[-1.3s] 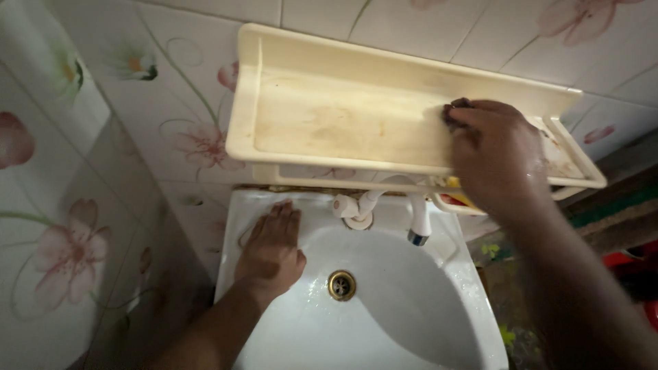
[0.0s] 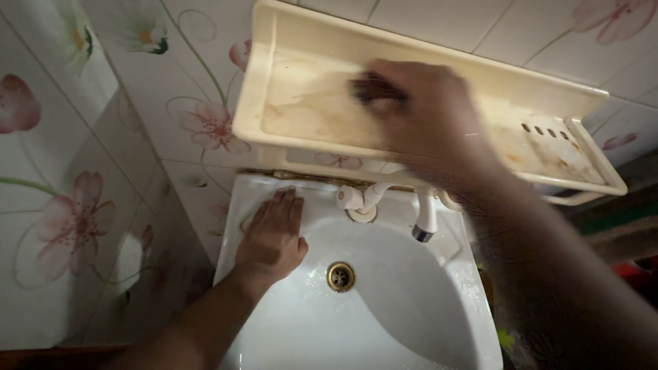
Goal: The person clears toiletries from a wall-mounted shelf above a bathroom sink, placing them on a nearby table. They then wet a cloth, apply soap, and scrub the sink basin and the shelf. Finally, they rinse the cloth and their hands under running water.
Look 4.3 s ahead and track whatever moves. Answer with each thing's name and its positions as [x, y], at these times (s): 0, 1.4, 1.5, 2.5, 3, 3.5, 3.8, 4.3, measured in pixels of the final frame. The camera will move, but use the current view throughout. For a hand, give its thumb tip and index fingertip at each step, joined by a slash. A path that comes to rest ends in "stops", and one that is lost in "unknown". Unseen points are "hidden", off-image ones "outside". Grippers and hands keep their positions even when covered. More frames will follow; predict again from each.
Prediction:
dark patterned cloth: [376, 90] [355, 147] [414, 152] [448, 141] [268, 120] [373, 106] [450, 112] [316, 77]
right hand: [380, 101]/[367, 72] [399, 157]/[376, 153] [439, 160]/[414, 157] [449, 152]/[441, 124] [271, 116]/[273, 103] [399, 122]/[375, 102] [457, 129]/[443, 106] [340, 86]/[324, 86]

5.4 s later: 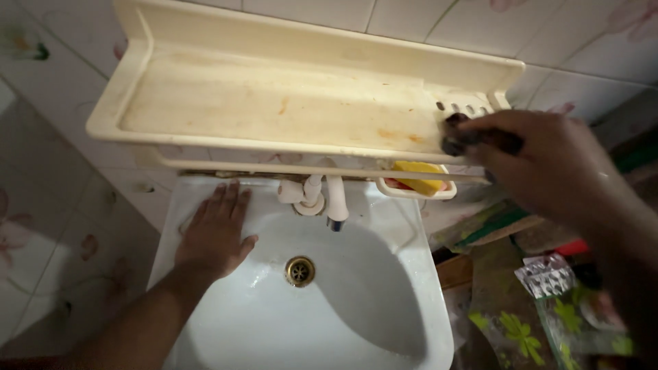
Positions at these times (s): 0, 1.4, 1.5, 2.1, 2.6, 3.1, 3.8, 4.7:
dark patterned cloth: [471, 137] [454, 114] [467, 130] [460, 111] [481, 113] [467, 84] [472, 104] [491, 124]
left hand: [254, 238]/[245, 187] [339, 316]/[320, 282] [335, 319]/[316, 285] [472, 229]/[464, 219] [443, 154]/[442, 108] [442, 137]/[438, 89] [436, 124]/[445, 87] [428, 126]/[445, 93]
right hand: [474, 155]/[469, 133] [459, 125]/[441, 105] [479, 143]/[465, 122] [461, 124]/[455, 110] [498, 125]/[485, 108] [482, 95]/[467, 84] [491, 118]/[467, 99] [499, 137]/[487, 121]

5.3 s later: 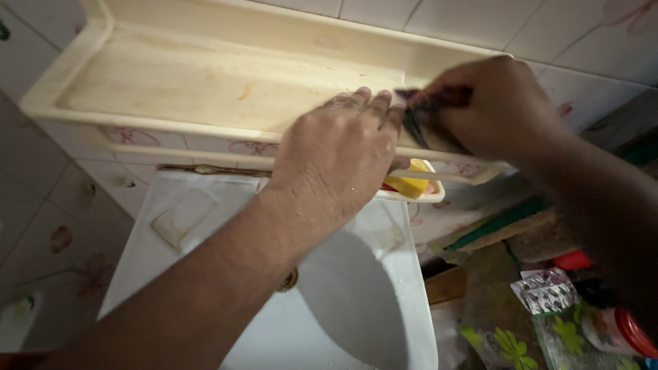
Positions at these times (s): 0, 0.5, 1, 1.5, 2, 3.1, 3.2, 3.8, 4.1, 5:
dark patterned cloth: [426, 106] [430, 94] [432, 94] [439, 103] [480, 132] [406, 99] [444, 98] [360, 115] [266, 102] [308, 101]
left hand: [391, 156]/[391, 107] [396, 162]/[379, 128] [381, 149]/[375, 130] [386, 147]/[384, 118] [389, 151]/[399, 112] [328, 142]/[290, 85] [292, 139]/[242, 79] [163, 140]/[126, 82] [187, 130]/[144, 88] [170, 133]/[141, 93]
right hand: [434, 118]/[426, 105] [432, 105]/[428, 89] [434, 104]/[420, 85] [461, 117]/[442, 100] [471, 150]/[457, 133] [393, 125]/[390, 62] [434, 116]/[441, 65] [371, 128]/[360, 100] [270, 111]/[261, 97] [316, 119]/[304, 90]

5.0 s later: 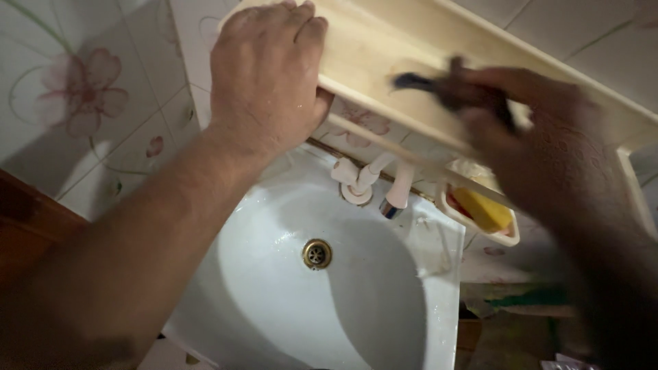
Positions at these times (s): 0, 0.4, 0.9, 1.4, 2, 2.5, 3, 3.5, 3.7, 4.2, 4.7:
dark patterned cloth: [460, 90] [410, 42] outside [237, 12] [286, 45] [449, 127] [460, 132] [427, 119] [556, 166] [535, 151] [550, 168]
left hand: [313, 75]/[313, 28] [315, 78]/[319, 33] [283, 62]/outside [210, 34]/outside [261, 14]/outside [391, 76]/[320, 22] [406, 82]/[358, 17] [393, 85]/[348, 8] [381, 75]/[329, 1] [366, 73]/[318, 30] [386, 86]/[333, 18]
right hand: [463, 111]/[458, 78] [423, 58]/[422, 23] outside [243, 34]/[236, 11] [301, 48]/[290, 43] [469, 147]/[462, 123] [490, 147]/[477, 137] [450, 142]/[439, 135] [561, 166]/[550, 170] [549, 161]/[520, 161] [580, 182]/[560, 180]

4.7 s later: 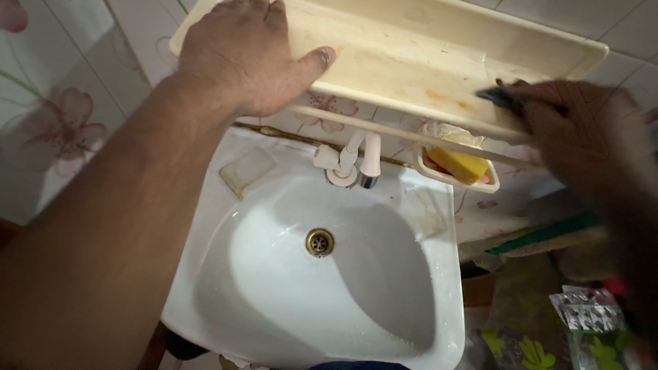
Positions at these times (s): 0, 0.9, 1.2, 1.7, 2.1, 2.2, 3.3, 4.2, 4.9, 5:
dark patterned cloth: [504, 98] [443, 103] [383, 59] [331, 63] [486, 43] [508, 45] [488, 33] [308, 38] [431, 69] [489, 94]
left hand: [327, 57]/[266, 9] [310, 61]/[272, 26] [317, 64]/[292, 20] [279, 45]/[275, 9] [272, 34]/[267, 10] [273, 34]/[267, 10] [347, 66]/[306, 29] [308, 53]/[303, 28] [416, 130]/[381, 38] [414, 124]/[370, 31]
right hand: [531, 103]/[517, 107] [452, 104]/[445, 97] [388, 60]/[384, 58] [341, 47]/[336, 45] [467, 57]/[497, 32] [493, 36]/outside outside [321, 62]/[311, 47] [430, 84]/[435, 62] [483, 107]/[481, 97]

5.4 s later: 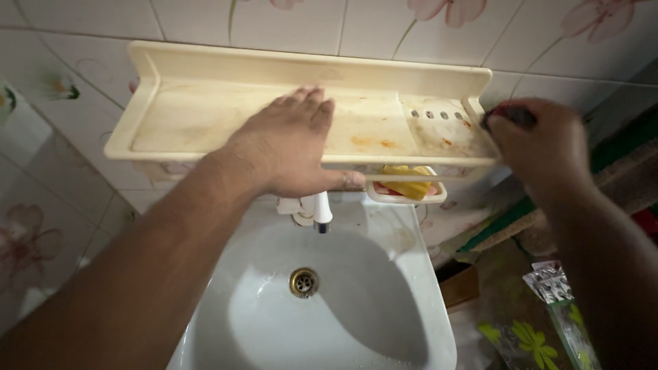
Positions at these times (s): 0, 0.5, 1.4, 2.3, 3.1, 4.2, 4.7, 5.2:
dark patterned cloth: [508, 117] [509, 137] [514, 95] [464, 84] [200, 74] [83, 112] [331, 180] [337, 181]
left hand: [360, 180]/[329, 95] [362, 182]/[349, 98] [366, 175]/[357, 99] [238, 162]/[199, 88] [253, 172]/[212, 114] [99, 206]/[52, 173] [143, 144]/[111, 130] [169, 180]/[213, 170]
right hand: [497, 131]/[501, 122] [488, 147]/[513, 130] [496, 109]/[536, 78] [456, 92]/[456, 80] [201, 86]/[194, 72] [100, 127]/[91, 117] [341, 183]/[336, 169] [344, 165]/[347, 160]

